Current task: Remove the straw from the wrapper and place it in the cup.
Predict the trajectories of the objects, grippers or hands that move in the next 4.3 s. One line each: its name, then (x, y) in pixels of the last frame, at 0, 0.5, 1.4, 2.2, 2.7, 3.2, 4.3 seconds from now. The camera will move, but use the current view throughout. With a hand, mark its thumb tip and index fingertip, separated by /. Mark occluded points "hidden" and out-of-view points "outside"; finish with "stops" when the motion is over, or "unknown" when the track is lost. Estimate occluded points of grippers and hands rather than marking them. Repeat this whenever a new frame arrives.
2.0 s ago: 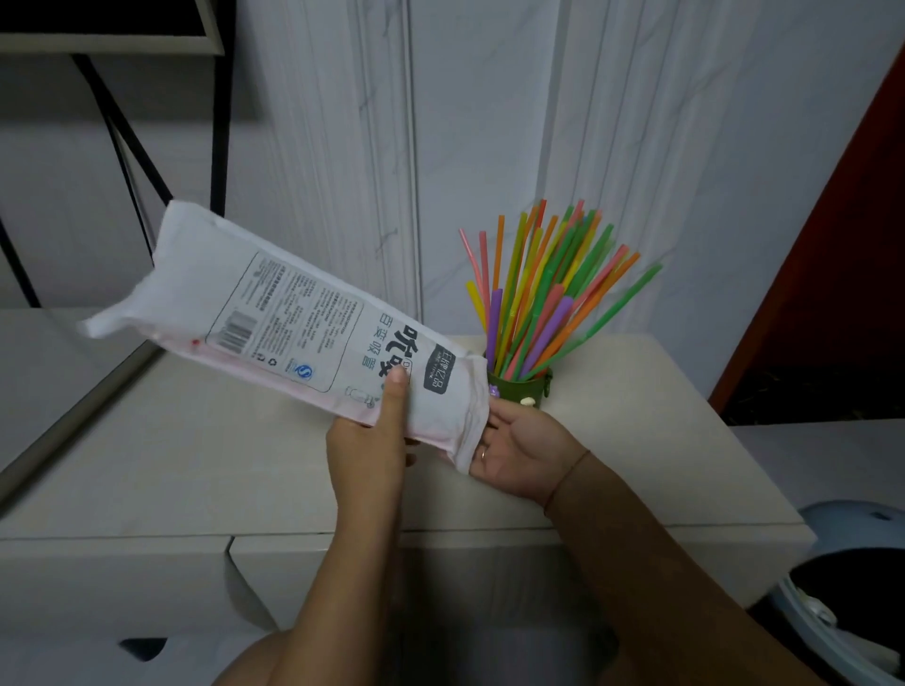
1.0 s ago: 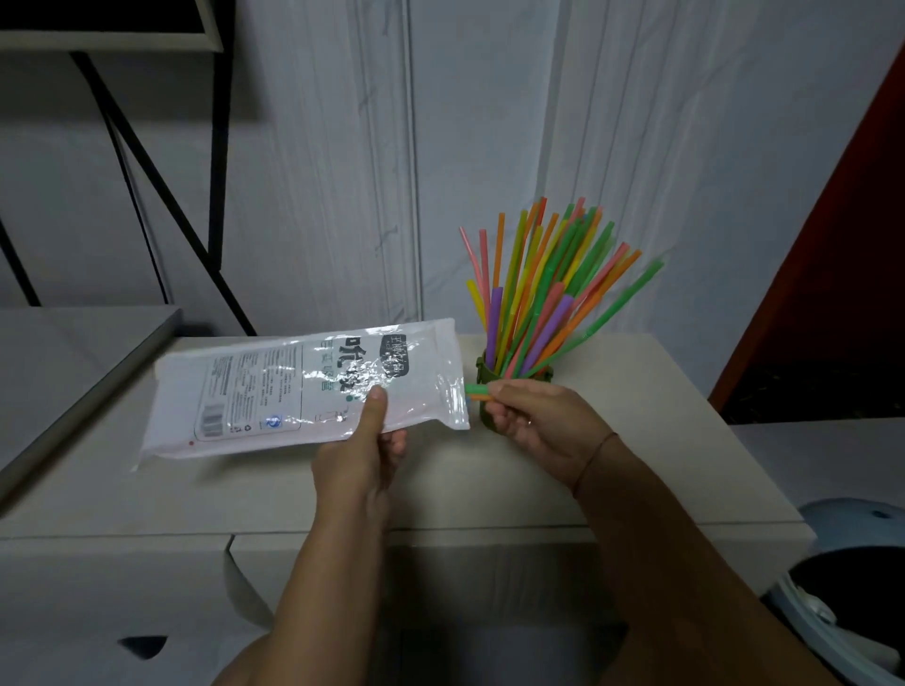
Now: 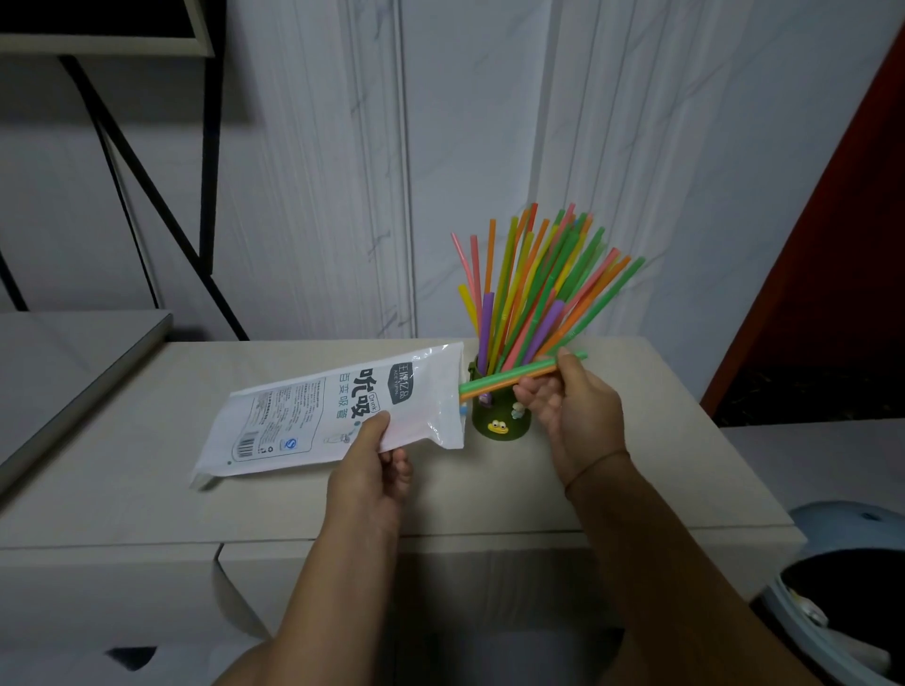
white plastic straw wrapper: (334, 410) (354, 408) (328, 419) (325, 395) (294, 343) (295, 353) (310, 384)
pair of green and orange straws: (518, 375) (524, 373) (624, 327) (567, 336) stops
left hand: (393, 411)/(382, 417) (407, 408)/(398, 417) (386, 407)/(377, 416) (392, 393)/(385, 400) (409, 394)/(398, 390) (422, 405)/(412, 413) (397, 407)/(391, 413)
right hand: (558, 347)/(540, 357) (515, 357)/(510, 356) (659, 296)/(654, 304) (524, 377)/(534, 409) (473, 392)/(444, 398) (470, 398)/(456, 390) (478, 399)/(467, 400)

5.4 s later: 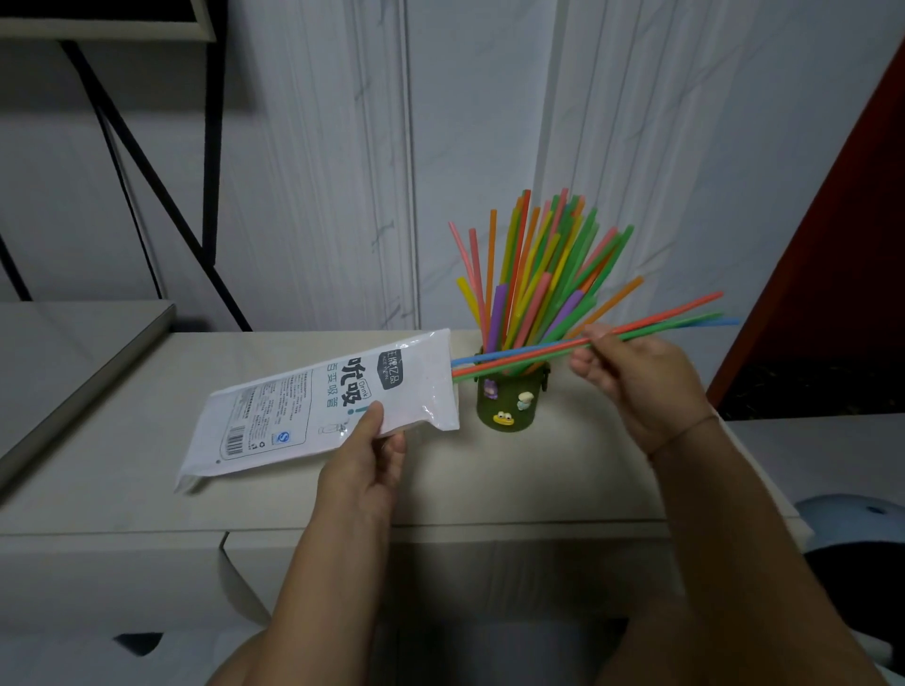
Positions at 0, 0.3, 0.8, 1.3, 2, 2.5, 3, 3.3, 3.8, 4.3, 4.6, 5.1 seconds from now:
white plastic straw wrapper: (322, 405) (330, 408) (330, 411) (325, 390) (317, 361) (304, 335) (311, 334) (300, 323) (314, 346) (280, 328) (281, 376) (310, 387)
bunch of red, green and blue straws: (591, 341) (656, 319) (613, 315) (578, 320) stops
pink straw: hidden hidden hidden hidden hidden hidden hidden hidden hidden hidden (469, 397) (482, 377)
left hand: (390, 403)/(375, 406) (394, 404)/(380, 408) (400, 409)/(384, 400) (405, 406)/(398, 400) (415, 406)/(408, 394) (399, 419)/(399, 401) (404, 409)/(391, 397) (379, 393)/(376, 385) (387, 394)/(376, 389) (361, 386)/(353, 374) (347, 396)/(346, 409) (366, 401)/(356, 401)
right hand: (591, 324)/(581, 331) (639, 306)/(631, 311) (589, 316)/(582, 321) (537, 346)/(537, 354) (474, 393)/(459, 392) (472, 394)/(448, 396) (467, 398)/(442, 400) (466, 398)/(445, 402) (464, 396)/(441, 401) (462, 397)/(443, 405) (502, 386)/(497, 378) (513, 364)/(504, 364)

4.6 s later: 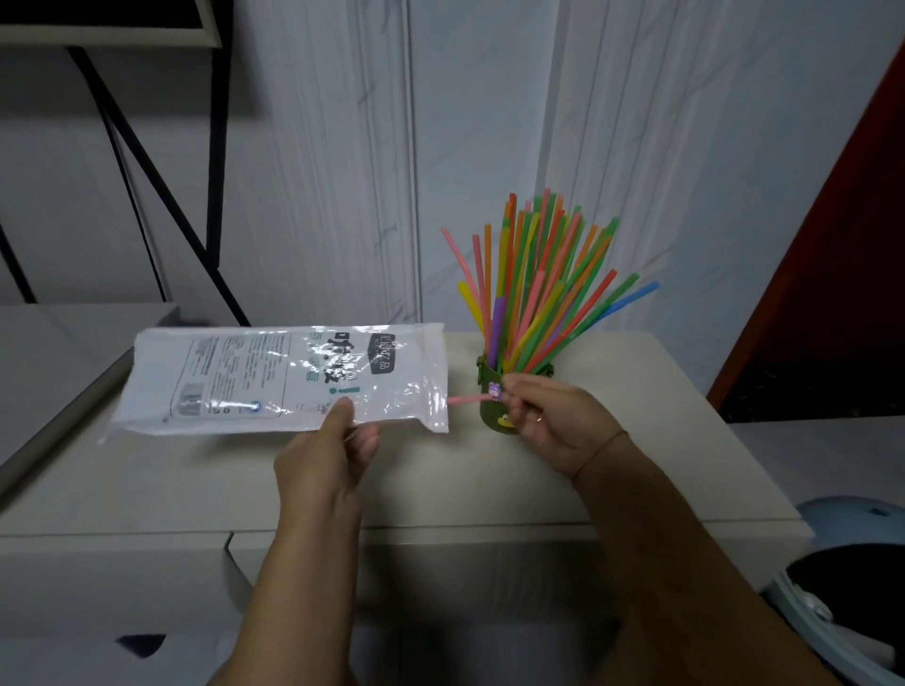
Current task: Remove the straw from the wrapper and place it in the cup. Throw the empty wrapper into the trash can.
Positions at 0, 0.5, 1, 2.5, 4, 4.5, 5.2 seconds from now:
white plastic straw wrapper: (286, 378) (315, 389) (348, 395) (428, 387) (449, 427) (461, 466) (525, 419)
pink straw: (472, 399) (486, 379) (564, 359) (595, 318) stops
left hand: (352, 398)/(350, 410) (370, 403)/(360, 403) (396, 411)/(389, 411) (388, 429)/(389, 416) (377, 382)/(392, 390) (365, 372)/(412, 391) (495, 431)/(497, 417)
right hand: (504, 387)/(500, 380) (515, 366)/(506, 366) (488, 372)/(473, 368) (446, 420)/(449, 359) (480, 366)/(462, 351) (499, 373)/(475, 379) (553, 390)/(544, 371)

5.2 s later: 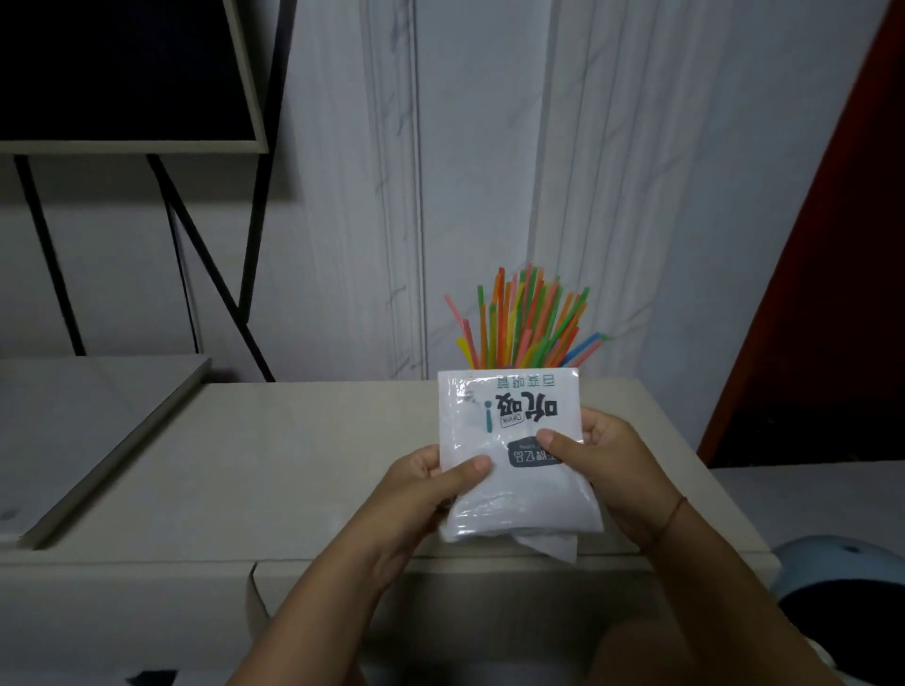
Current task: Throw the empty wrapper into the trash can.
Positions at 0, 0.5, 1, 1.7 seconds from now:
white plastic straw wrapper: (515, 455) (780, 493) outside (879, 652)
left hand: (488, 465)/(492, 454) (717, 475)/(717, 476) (777, 493)/(776, 492) (752, 495)/(758, 488)
right hand: (538, 431)/(531, 415) (811, 488)/(793, 480) outside outside

